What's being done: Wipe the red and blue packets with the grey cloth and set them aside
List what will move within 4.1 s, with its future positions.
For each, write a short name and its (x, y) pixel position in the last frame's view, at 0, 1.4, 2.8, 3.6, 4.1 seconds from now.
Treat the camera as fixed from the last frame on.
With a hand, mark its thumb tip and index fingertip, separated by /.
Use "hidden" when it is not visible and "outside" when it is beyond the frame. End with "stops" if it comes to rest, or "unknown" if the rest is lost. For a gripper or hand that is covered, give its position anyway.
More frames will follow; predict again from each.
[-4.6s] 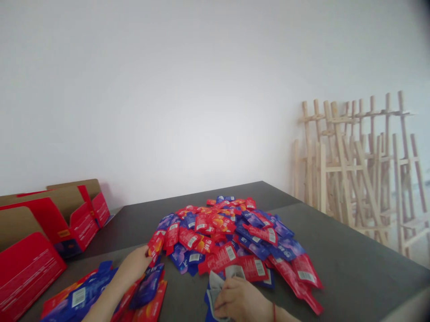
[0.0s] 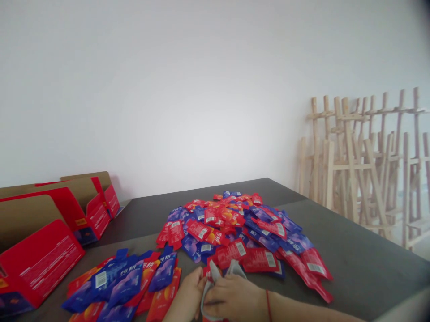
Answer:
grey cloth: (218, 286) (233, 276) (226, 277) (234, 276) (235, 277)
red packet with orange fruit print: (206, 295) (208, 289) (218, 299) (220, 293) (215, 291)
left hand: (211, 273)/(208, 284) (208, 262)/(197, 277) (218, 278)/(213, 295) (218, 277)/(212, 292) (213, 275)/(209, 290)
right hand: (214, 319)/(205, 315) (237, 292)/(219, 291) (227, 305)/(209, 297) (229, 292)/(216, 282) (230, 304)/(225, 306)

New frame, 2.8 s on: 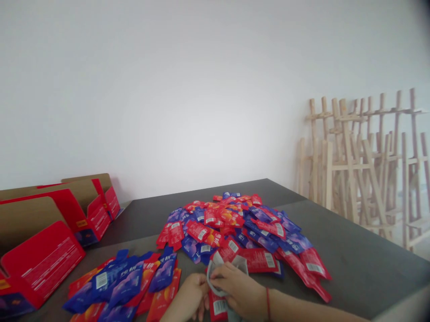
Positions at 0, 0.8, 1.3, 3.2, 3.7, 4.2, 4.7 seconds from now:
grey cloth: (226, 277) (234, 276) (234, 278) (231, 276) (249, 290) (245, 283) (232, 277)
red packet with orange fruit print: (218, 300) (220, 294) (214, 291) (141, 284) stops
red packet with orange fruit print: (175, 233) (175, 233) (175, 233) (180, 230) (223, 270) (223, 287) (220, 301)
left hand: (218, 279)/(212, 296) (218, 278)/(211, 293) (212, 276)/(209, 291) (177, 230)/(175, 234) (203, 272)/(210, 274) (200, 283)/(205, 273) (215, 277)/(213, 283)
right hand: (227, 306)/(208, 297) (228, 292)/(216, 283) (230, 305)/(225, 307) (229, 300)/(222, 304) (251, 278)/(238, 277) (250, 307)/(230, 300) (229, 298)/(217, 293)

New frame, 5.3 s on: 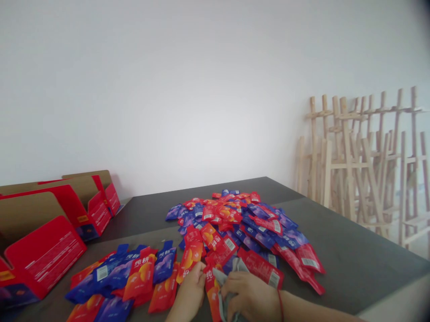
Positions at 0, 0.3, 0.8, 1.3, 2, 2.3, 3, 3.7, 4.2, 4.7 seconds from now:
grey cloth: (228, 286) (230, 272) (238, 277) (242, 280) (240, 268) (251, 284) (236, 282) (234, 278) (234, 277) (234, 281)
left hand: (209, 271)/(209, 276) (209, 275)/(211, 279) (210, 275)/(210, 279) (205, 276)/(210, 277) (228, 304)/(206, 273) unknown
right hand: (232, 312)/outside (219, 277)/(209, 266) (229, 292)/(218, 280) (233, 292)/(224, 290) (243, 311)/(224, 276) (246, 280)/(237, 269) (227, 287)/(218, 273) (232, 299)/(217, 285) (231, 308)/(220, 293) (232, 289)/(223, 276)

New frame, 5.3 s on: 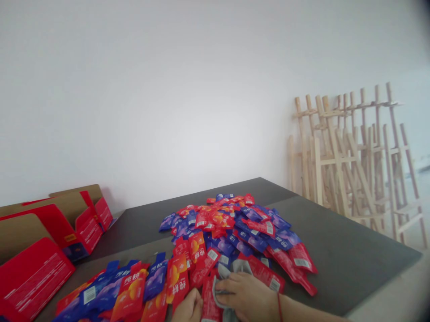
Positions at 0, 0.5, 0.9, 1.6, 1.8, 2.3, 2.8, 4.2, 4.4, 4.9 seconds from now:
grey cloth: (230, 284) (230, 280) (231, 281) (231, 280) (230, 280) (230, 279) (233, 281) (225, 302) (229, 283) (226, 301)
red packet with orange fruit print: (178, 283) (178, 283) (178, 283) (178, 283) (178, 283) (181, 267) (204, 262) (202, 305) (207, 321) (199, 314)
right hand: (227, 314)/(218, 305) (229, 306)/(217, 296) (230, 305)/(217, 298) (229, 306)/(217, 299) (227, 306)/(217, 300) (227, 305)/(216, 300) (235, 296)/(219, 289) outside (214, 304)/(213, 286) outside

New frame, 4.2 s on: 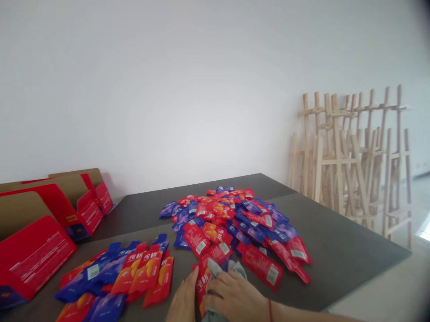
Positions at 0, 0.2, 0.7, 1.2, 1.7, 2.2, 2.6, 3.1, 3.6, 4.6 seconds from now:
grey cloth: (223, 284) (227, 268) (224, 284) (220, 276) (229, 262) (242, 279) (244, 272) (243, 273) (243, 275) (227, 283)
red packet with orange fruit print: (204, 284) (211, 299) (204, 294) (210, 307) (213, 300) (214, 298) (220, 306) (223, 301) (217, 295) (209, 292)
left hand: (202, 314)/(199, 271) outside/(202, 269) outside/(203, 270) outside/(205, 269) outside/(204, 268) outside/(207, 277) outside/(228, 290) (215, 302)/(219, 296) (203, 321)/(210, 285) outside/(205, 263)
right hand: outside/(204, 305) (212, 286)/(211, 270) outside (207, 298)/(204, 291) (210, 272)/(211, 270) (232, 294)/(226, 291) (235, 284)/(227, 280) (235, 287)/(226, 280) (236, 282)/(227, 281) (221, 318)/(217, 315)

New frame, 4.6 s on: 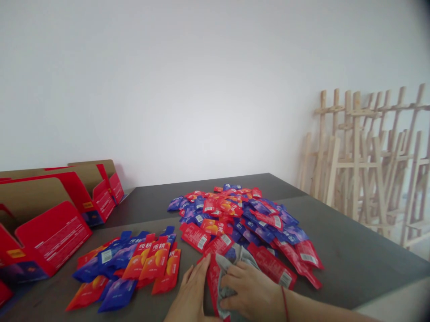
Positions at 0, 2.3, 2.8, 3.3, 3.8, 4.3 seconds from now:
grey cloth: (232, 279) (243, 264) stops
red packet with orange fruit print: (214, 286) hidden (139, 273) (145, 276) (142, 278) (142, 278)
red packet with orange fruit print: (218, 246) (218, 246) (218, 246) (218, 246) (219, 248) (217, 257)
right hand: (226, 313)/(222, 309) (236, 268)/(227, 265) stops

